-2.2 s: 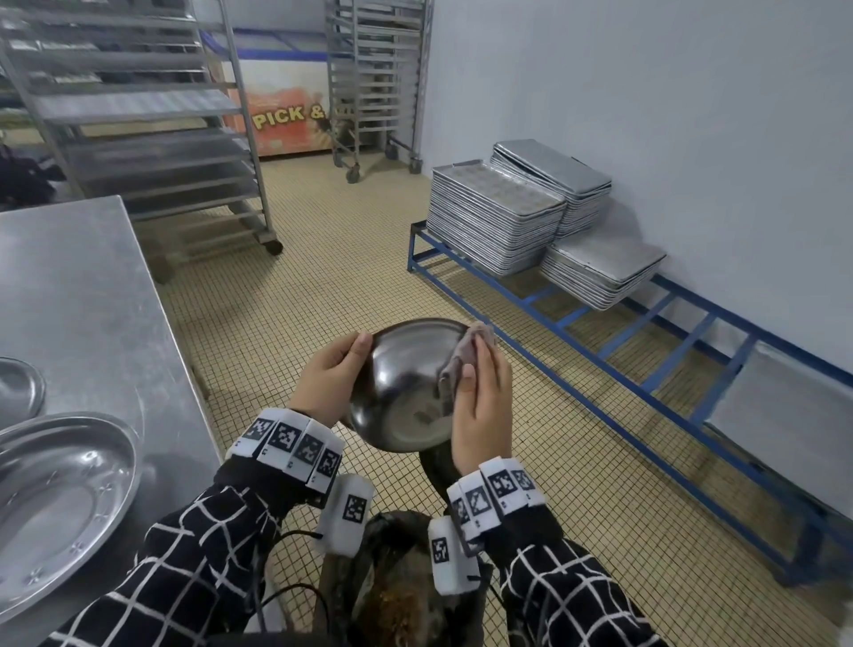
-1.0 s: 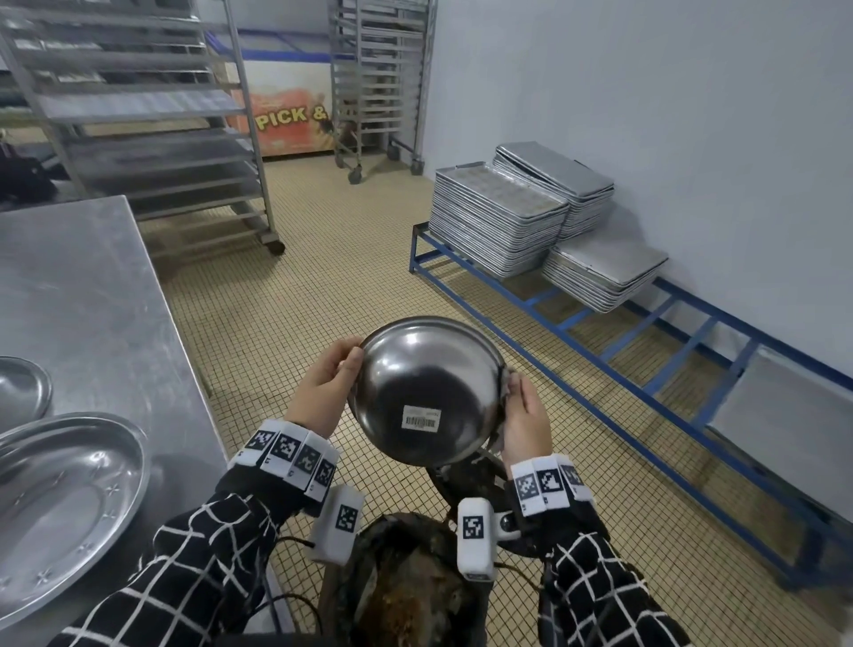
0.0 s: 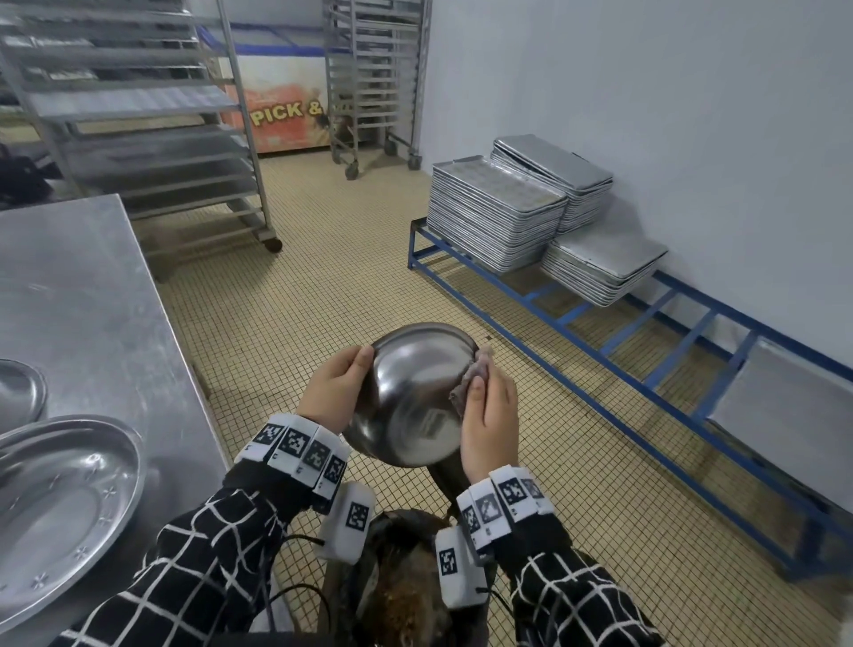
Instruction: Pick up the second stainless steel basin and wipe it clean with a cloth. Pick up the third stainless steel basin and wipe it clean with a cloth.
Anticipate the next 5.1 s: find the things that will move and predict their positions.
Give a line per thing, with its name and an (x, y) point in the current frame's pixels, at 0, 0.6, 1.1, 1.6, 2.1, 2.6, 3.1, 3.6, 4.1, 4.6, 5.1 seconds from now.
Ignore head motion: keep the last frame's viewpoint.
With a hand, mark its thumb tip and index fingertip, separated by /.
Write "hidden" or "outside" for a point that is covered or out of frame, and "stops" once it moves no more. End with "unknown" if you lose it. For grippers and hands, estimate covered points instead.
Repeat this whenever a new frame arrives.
small stainless steel basin: (418, 394) (421, 393) (426, 433) (402, 415) (404, 415) (282, 452) outside outside outside outside outside
grayish-purple cloth: (473, 375) (495, 404) (458, 379) (450, 356) (463, 443) (376, 507) (58, 591) outside outside outside outside
left hand: (370, 345)/(386, 361) (372, 342)/(387, 361) (398, 372)/(411, 380) (368, 356)/(385, 377) (350, 379)/(353, 427) (182, 479)/(146, 437) outside outside outside outside outside
right hand: (475, 377)/(484, 347) (503, 372)/(485, 370) (460, 361)/(450, 367) (434, 397)/(436, 357) (470, 378)/(444, 390) (361, 466)/(353, 438) outside outside outside outside outside

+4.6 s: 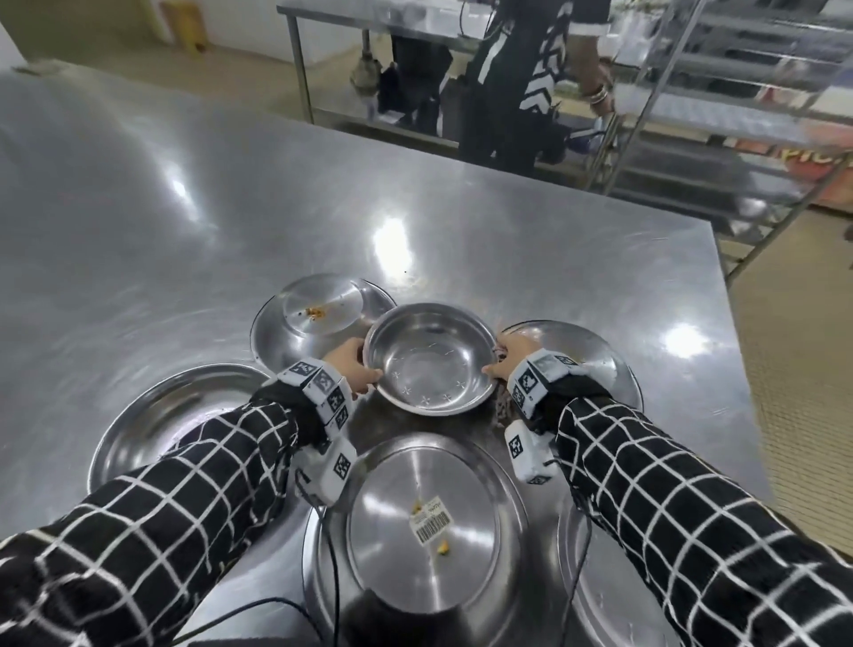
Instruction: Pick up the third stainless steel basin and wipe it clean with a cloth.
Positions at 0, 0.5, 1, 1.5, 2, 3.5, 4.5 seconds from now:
wide stainless steel basin: (180, 423) (180, 423) (221, 443) (206, 432) (295, 365) outside outside
grayish-purple cloth: (504, 400) (495, 396) (303, 405) (334, 434) (388, 485) hidden outside
left hand: (381, 373)/(374, 351) (352, 371)/(337, 341) (168, 468)/(125, 423) (108, 510)/(68, 471) (155, 444)/(122, 367) outside outside
right hand: (485, 372)/(490, 351) (463, 334)/(479, 291) (274, 418)/(293, 374) (257, 424)/(273, 400) (370, 377)/(375, 381) unknown

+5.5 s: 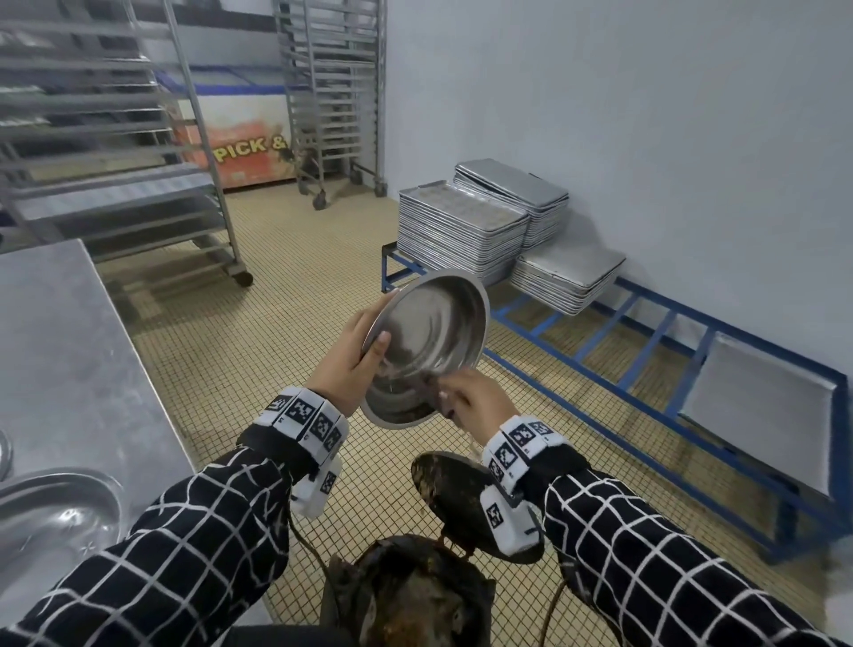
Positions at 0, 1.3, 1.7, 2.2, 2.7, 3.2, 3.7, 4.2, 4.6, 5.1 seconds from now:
wide stainless steel basin: (424, 348) (433, 339) (418, 326) (429, 319) (423, 330) (426, 377) (425, 340) (390, 370) (404, 366) (408, 354)
grayish-purple cloth: (432, 392) (419, 366) (430, 404) (389, 368) (401, 383) (489, 339) (515, 348) (479, 392) (383, 411) (389, 401)
left hand: (391, 328)/(393, 291) (398, 316)/(398, 279) (385, 309)/(380, 272) (374, 301)/(376, 275) (376, 298)/(379, 271) (378, 324)/(376, 326) (380, 349)/(355, 303) (347, 360)/(340, 326) (345, 336)/(337, 318) (361, 318)/(363, 296)
right hand: (446, 389)/(432, 376) (437, 373)/(422, 360) (436, 398)/(420, 391) (391, 398)/(379, 358) (402, 407)/(390, 374) (471, 349)/(497, 319) (495, 344)/(503, 337) (476, 379)/(474, 388) (373, 445)/(360, 418) (387, 424)/(370, 440)

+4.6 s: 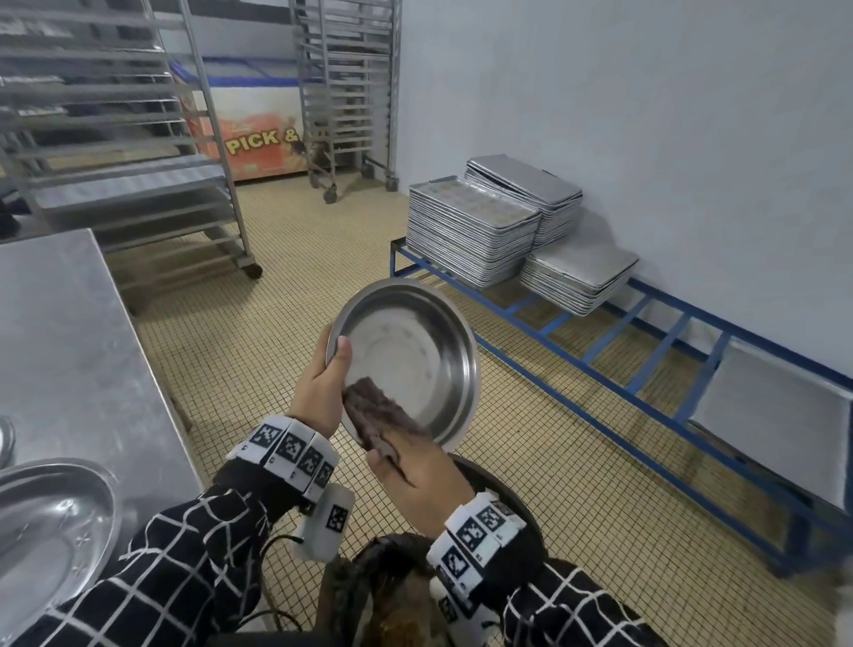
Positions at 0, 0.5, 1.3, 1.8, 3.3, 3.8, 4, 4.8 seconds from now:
wide stainless steel basin: (403, 367) (406, 355) (429, 409) (434, 356) (404, 371) (404, 408) (396, 407) (363, 343)
grayish-purple cloth: (378, 414) (385, 403) (493, 355) (518, 361) (459, 379) (474, 360) (476, 367) (467, 371)
left hand: (342, 335)/(335, 316) (358, 317)/(361, 295) (373, 347)/(390, 352) (392, 356)/(381, 316) (346, 328)/(360, 312) (338, 347)/(360, 352) (340, 345)/(350, 333) (310, 358)/(294, 319)
right hand: (367, 448)/(356, 419) (382, 428)/(364, 443) (480, 360)/(484, 346) (507, 358)/(507, 364) (439, 411)/(439, 384) (465, 357)/(470, 347) (469, 370)/(473, 368) (468, 375)/(460, 388)

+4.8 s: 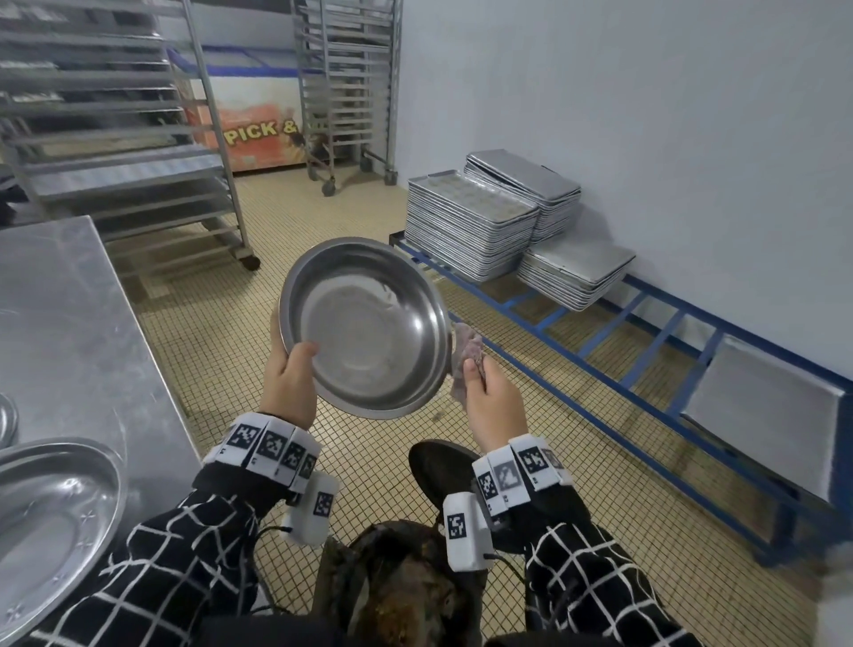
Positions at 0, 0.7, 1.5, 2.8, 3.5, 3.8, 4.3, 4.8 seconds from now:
wide stainless steel basin: (365, 327) (385, 358) (403, 384) (430, 388) (415, 377) (412, 345) (406, 361) (416, 374)
grayish-purple cloth: (465, 356) (390, 402) (445, 332) (515, 354) (503, 351) (502, 362) (500, 359) (504, 350)
left hand: (313, 340)/(298, 303) (333, 337)/(334, 301) (355, 364)/(363, 323) (355, 344)/(373, 332) (345, 344)/(367, 355) (362, 354)/(355, 342) (338, 349)/(354, 342) (346, 340)/(366, 338)
right hand: (467, 359)/(459, 373) (373, 438)/(368, 420) (444, 360)/(452, 323) (501, 352)/(506, 353) (493, 349)/(495, 351) (488, 356)/(494, 358) (492, 355)/(493, 357) (495, 345)/(490, 349)

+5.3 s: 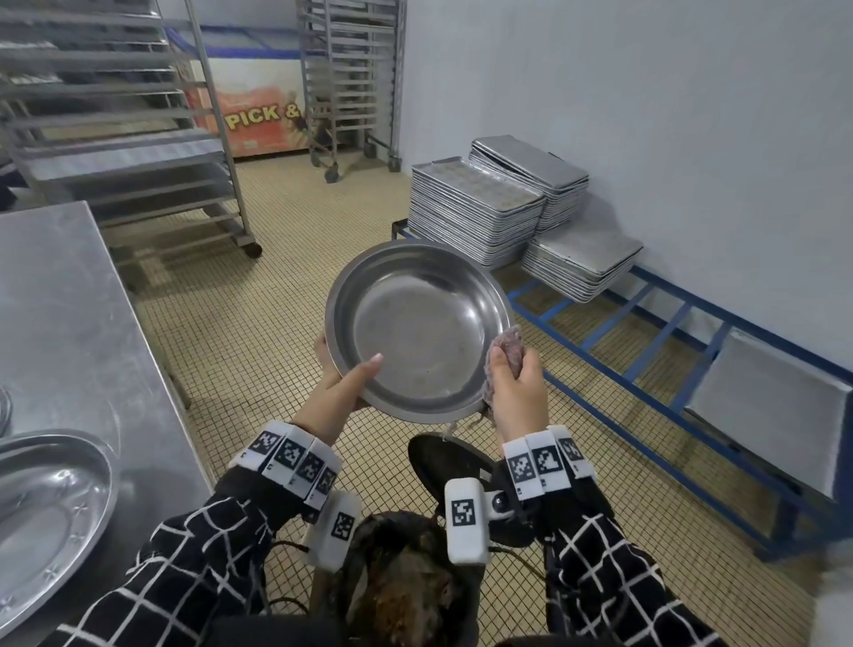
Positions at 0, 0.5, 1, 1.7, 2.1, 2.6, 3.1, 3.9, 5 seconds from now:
wide stainless steel basin: (418, 331) (408, 342) (425, 367) (413, 357) (424, 342) (401, 396) (429, 389) (411, 358) (437, 373)
grayish-purple cloth: (505, 355) (492, 368) (418, 346) (421, 438) (389, 389) (440, 383) (504, 323) (473, 329) (459, 350)
left hand: (380, 351)/(364, 338) (347, 337)/(360, 339) (379, 330)/(384, 313) (373, 324)/(369, 302) (372, 313)/(375, 295) (357, 338)/(325, 315) (383, 327)/(398, 348) (344, 307)/(371, 320) (372, 325)/(395, 334)
right hand: (498, 347)/(499, 349) (493, 368)/(479, 373) (430, 366)/(429, 335) (432, 435)/(416, 425) (404, 407)/(398, 405) (440, 391)/(434, 386) (504, 336)/(504, 319) (465, 364)/(483, 319) (433, 386)/(452, 332)

